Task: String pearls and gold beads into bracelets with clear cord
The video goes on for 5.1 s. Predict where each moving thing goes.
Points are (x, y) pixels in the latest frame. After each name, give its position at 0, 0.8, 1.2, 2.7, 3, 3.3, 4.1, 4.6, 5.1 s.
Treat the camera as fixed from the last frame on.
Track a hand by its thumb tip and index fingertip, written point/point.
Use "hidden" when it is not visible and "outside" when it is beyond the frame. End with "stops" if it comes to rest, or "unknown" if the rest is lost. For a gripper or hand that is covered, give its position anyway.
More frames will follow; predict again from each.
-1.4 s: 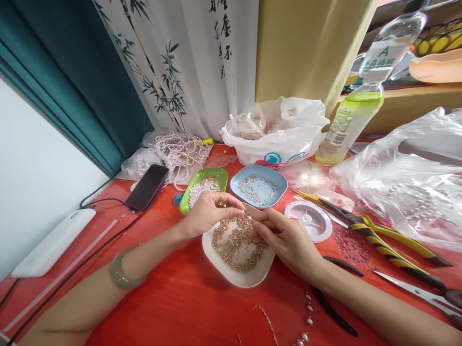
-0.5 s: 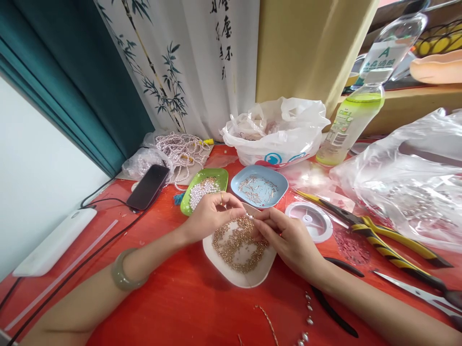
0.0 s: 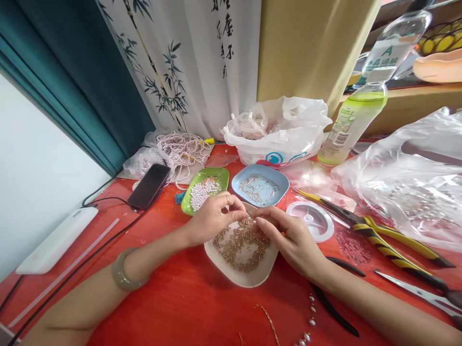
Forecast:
pearl and gold bead strand on clear cord: (312, 306) (296, 304) (313, 310) (309, 307) (311, 308) (312, 309) (309, 307) stops
left hand: (247, 212)/(244, 217) (242, 201)/(238, 206) (248, 213)/(246, 218) (247, 212)/(246, 215) (248, 213)/(247, 215) (249, 214)/(247, 215) (250, 221)/(248, 215) (211, 189)/(213, 188) (214, 190)/(215, 192)
right hand: (259, 219)/(253, 224) (259, 227)/(256, 239) (257, 224)/(254, 232) (259, 219)/(260, 231) (257, 223)/(257, 234) (258, 223)/(257, 233) (256, 220)/(256, 231) stops

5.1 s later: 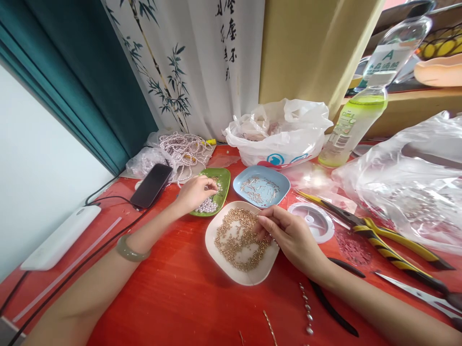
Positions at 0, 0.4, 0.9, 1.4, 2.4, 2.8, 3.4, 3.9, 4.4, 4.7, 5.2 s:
small white pearl: hidden (241, 200) (247, 210) (248, 212) (251, 216) (251, 216) hidden hidden hidden hidden hidden
left hand: (215, 190)/(217, 192) (241, 201)/(238, 199) (248, 213)/(245, 209) (248, 215)/(246, 211) (251, 217)/(250, 214) (252, 218)/(249, 214) (253, 219)/(250, 216) (253, 219)/(251, 217) (253, 217)/(254, 217) (253, 218)/(257, 217) (243, 217)/(245, 217)

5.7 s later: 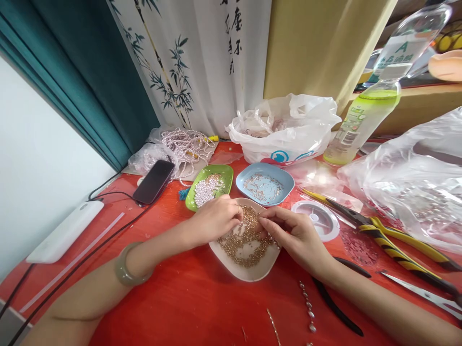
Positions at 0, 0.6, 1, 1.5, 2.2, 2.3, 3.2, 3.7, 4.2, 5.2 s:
left hand: (239, 219)/(240, 226) (252, 214)/(251, 214) (251, 212)/(251, 213) (251, 212)/(250, 208) (251, 213)/(251, 209) (252, 213)/(251, 209) (252, 212)/(251, 209) (251, 214)/(250, 204) (212, 184)/(214, 184) (248, 208)/(247, 203)

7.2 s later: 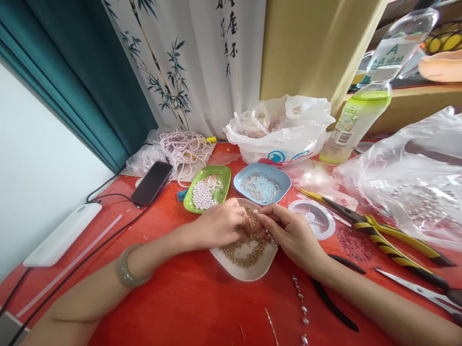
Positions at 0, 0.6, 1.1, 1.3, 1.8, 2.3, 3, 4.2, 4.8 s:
left hand: (247, 236)/(254, 235) (249, 221)/(251, 222) (250, 212)/(249, 210) (249, 209)/(248, 208) (247, 208)/(247, 207) (248, 210)/(248, 208) (215, 182)/(217, 181) (247, 202)/(246, 200) (249, 208)/(246, 204)
right hand: (260, 216)/(257, 222) (259, 216)/(257, 225) (258, 219)/(259, 229) (258, 220)/(259, 231) (260, 219)/(259, 230) (259, 219)/(258, 230) (260, 215)/(260, 224) (258, 216)/(258, 226) (258, 217)/(259, 228)

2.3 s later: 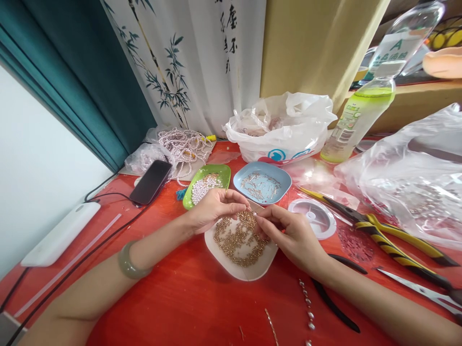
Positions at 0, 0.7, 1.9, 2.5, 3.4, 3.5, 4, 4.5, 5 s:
small white pearl: hidden hidden (245, 201) (247, 204) (255, 209) (257, 209) hidden hidden hidden
left hand: (248, 210)/(248, 207) (214, 180)/(216, 180) (247, 201)/(246, 199) (249, 207)/(245, 203) (250, 207)/(253, 207) (251, 209)/(253, 209) (233, 186)/(237, 187) (211, 187)/(214, 189) (242, 203)/(240, 199)

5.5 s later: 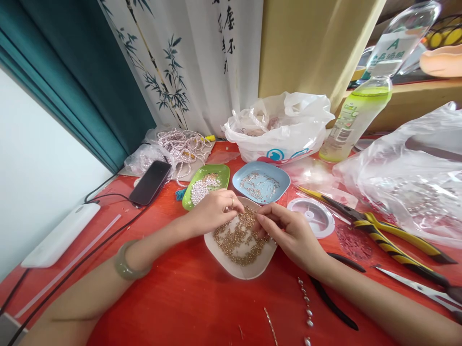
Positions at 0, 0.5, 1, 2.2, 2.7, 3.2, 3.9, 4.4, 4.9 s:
left hand: (237, 210)/(244, 215) (240, 218)/(240, 220) (245, 208)/(244, 209) (244, 207)/(243, 208) (247, 211)/(246, 209) (247, 209)/(246, 204) (246, 207)/(248, 205) (247, 211)/(249, 208) (249, 211)/(249, 210)

